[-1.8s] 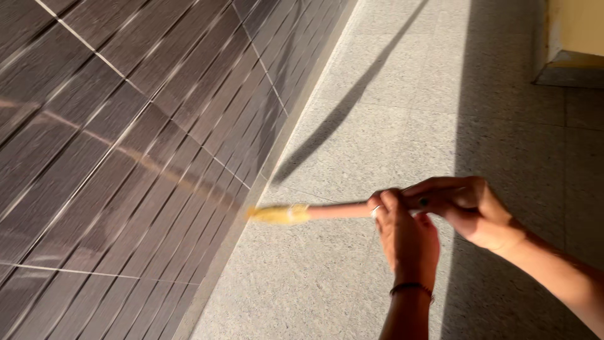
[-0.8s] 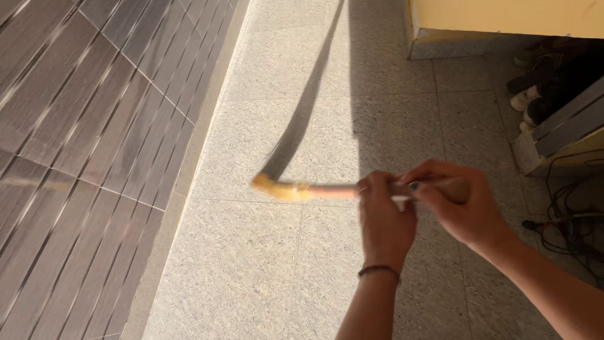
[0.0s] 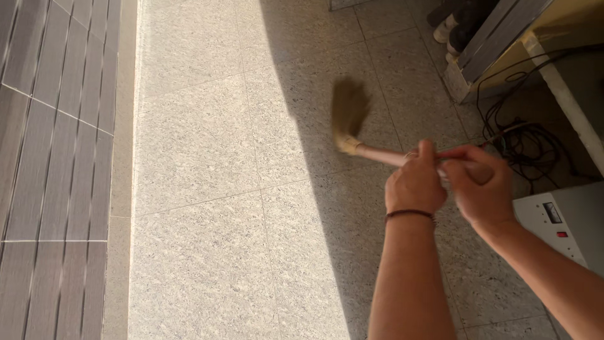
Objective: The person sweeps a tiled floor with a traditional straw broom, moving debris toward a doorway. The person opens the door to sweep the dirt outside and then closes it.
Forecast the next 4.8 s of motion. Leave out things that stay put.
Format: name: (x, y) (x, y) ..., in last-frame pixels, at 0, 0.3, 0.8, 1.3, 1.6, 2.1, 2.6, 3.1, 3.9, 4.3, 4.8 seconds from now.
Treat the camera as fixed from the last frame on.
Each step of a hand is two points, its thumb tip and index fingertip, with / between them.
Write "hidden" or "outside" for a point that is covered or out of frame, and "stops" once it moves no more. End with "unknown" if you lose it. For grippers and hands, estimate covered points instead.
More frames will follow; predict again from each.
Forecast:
straw broom with pink handle: (368, 151) (317, 186) (380, 121) (424, 99) (367, 101) (267, 237) (245, 261) (282, 203) (225, 161) (276, 145) (212, 221)
left hand: (433, 178)/(427, 156) (396, 205)/(378, 184) (460, 178)/(453, 148) (458, 153)/(466, 120) (390, 157)/(406, 113) (336, 244)/(331, 230) (325, 214)/(317, 205) (336, 203)/(327, 188) (288, 159)/(280, 144) (325, 149)/(322, 124) (278, 196)/(275, 197)
right hand: (447, 165)/(439, 164) (400, 192)/(387, 191) (490, 160)/(472, 151) (478, 109)/(474, 112) (407, 116)/(406, 113) (348, 241)/(333, 238) (339, 209)/(322, 204) (331, 199)/(327, 192) (276, 162)/(262, 146) (326, 113)/(327, 129) (275, 185)/(267, 187)

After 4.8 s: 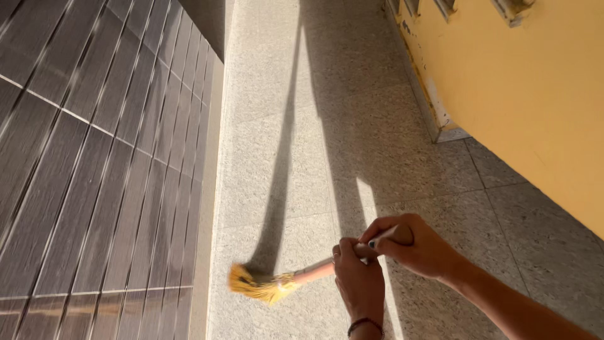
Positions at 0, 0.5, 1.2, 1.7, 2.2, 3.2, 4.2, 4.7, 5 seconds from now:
straw broom with pink handle: (306, 275) (382, 156) (311, 260) (380, 138) (374, 173) (357, 99) (271, 232) (253, 327) outside
left hand: (367, 250)/(363, 251) (423, 179)/(419, 161) (376, 237)/(381, 226) (431, 163)/(428, 140) (419, 203)/(425, 186) (397, 133)/(396, 104) (324, 230)/(312, 215) (305, 297)/(296, 291) outside
right hand: (374, 244)/(363, 245) (427, 172)/(421, 161) (384, 227)/(369, 226) (447, 145)/(440, 140) (434, 191)/(429, 189) (398, 131)/(394, 114) (323, 226)/(316, 221) (293, 309)/(283, 301) outside

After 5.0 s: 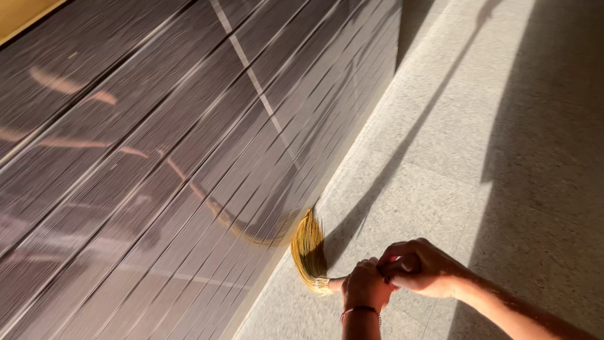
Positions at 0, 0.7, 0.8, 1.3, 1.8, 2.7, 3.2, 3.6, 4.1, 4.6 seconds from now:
straw broom with pink handle: (332, 284) outside outside (310, 338) (341, 280) (384, 236) (402, 289) outside outside outside
left hand: (401, 282)/(377, 267) outside outside (359, 305)/(354, 299) (375, 258)/(367, 253) (456, 230)/(455, 236) (480, 319)/(471, 306) outside outside outside
right hand: (386, 278)/(380, 274) outside outside (364, 310)/(360, 304) (374, 241)/(379, 240) (499, 244)/(478, 231) (480, 329)/(476, 311) outside outside outside

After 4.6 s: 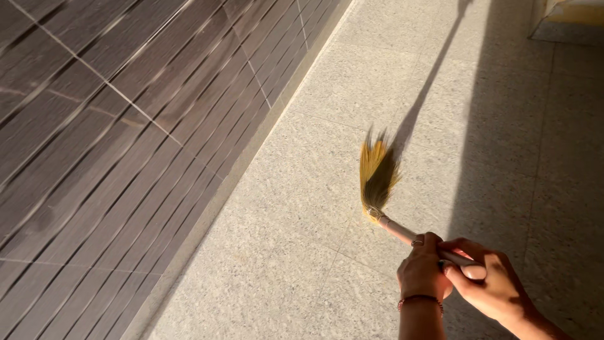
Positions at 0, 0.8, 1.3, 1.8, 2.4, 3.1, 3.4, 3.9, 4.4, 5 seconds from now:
straw broom with pink handle: (391, 226) (246, 308) (274, 288) outside (341, 321) outside outside outside (560, 301) outside
left hand: (447, 263)/(437, 245) (314, 299)/(308, 279) (331, 297)/(330, 289) outside (412, 331)/(407, 314) outside outside outside outside outside
right hand: (445, 264)/(441, 250) (335, 303)/(317, 283) (332, 306)/(322, 295) outside (417, 323)/(409, 320) outside outside outside outside outside

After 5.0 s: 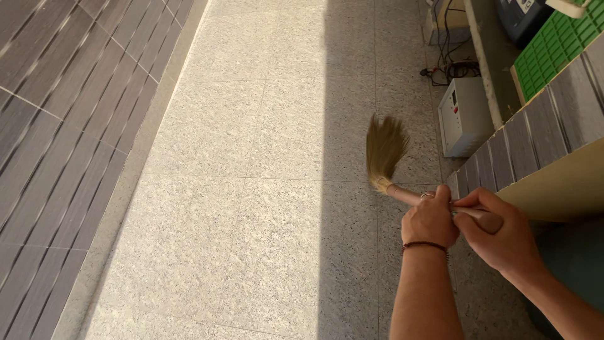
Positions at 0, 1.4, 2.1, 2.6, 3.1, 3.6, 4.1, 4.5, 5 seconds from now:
straw broom with pink handle: (396, 192) outside outside (45, 237) outside outside outside outside outside
left hand: (452, 219)/(444, 202) (211, 332)/(215, 315) outside (122, 231)/(119, 222) (95, 303)/(99, 298) outside outside outside outside
right hand: (459, 218)/(460, 211) outside/(213, 328) outside (75, 248)/(79, 233) (72, 307)/(68, 306) outside outside outside outside

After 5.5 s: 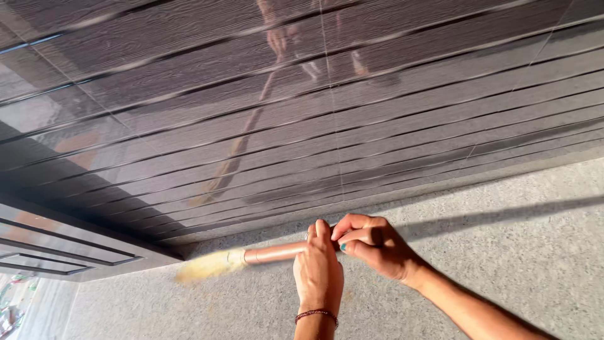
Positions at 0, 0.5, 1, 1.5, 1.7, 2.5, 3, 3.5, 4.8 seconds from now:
straw broom with pink handle: (264, 254) (239, 284) (238, 321) (291, 288) outside outside outside outside outside
left hand: (326, 247)/(323, 237) (300, 268)/(295, 252) (292, 311)/(283, 303) (367, 304)/(358, 296) (425, 320)/(406, 296) outside outside outside outside
right hand: (350, 248)/(341, 249) (314, 259)/(307, 256) (290, 328)/(286, 320) (383, 333)/(370, 312) (428, 334)/(431, 332) outside outside outside outside

